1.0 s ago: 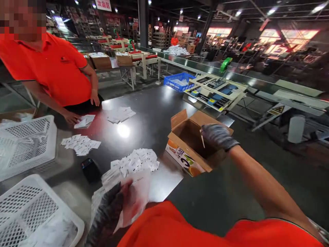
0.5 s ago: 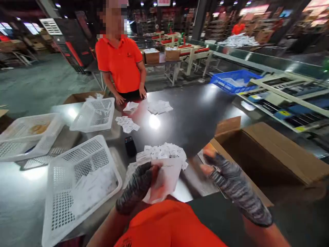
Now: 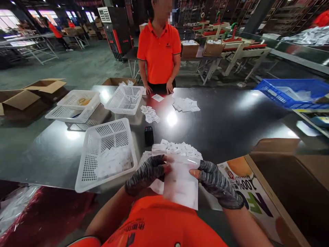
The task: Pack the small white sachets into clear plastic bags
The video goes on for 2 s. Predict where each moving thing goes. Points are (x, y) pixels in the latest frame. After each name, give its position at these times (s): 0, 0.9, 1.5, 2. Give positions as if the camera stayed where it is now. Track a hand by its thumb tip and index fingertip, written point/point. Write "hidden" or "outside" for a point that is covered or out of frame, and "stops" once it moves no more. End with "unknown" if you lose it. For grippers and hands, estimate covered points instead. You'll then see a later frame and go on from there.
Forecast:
clear plastic bag: (181, 182) (182, 185) (166, 188) (160, 183)
left hand: (176, 166)/(176, 167) (175, 166)/(170, 167) (167, 175)/(161, 174) (108, 158)/(92, 163)
right hand: (187, 169)/(174, 162) (197, 175)/(190, 176) (170, 184)/(170, 192) unknown

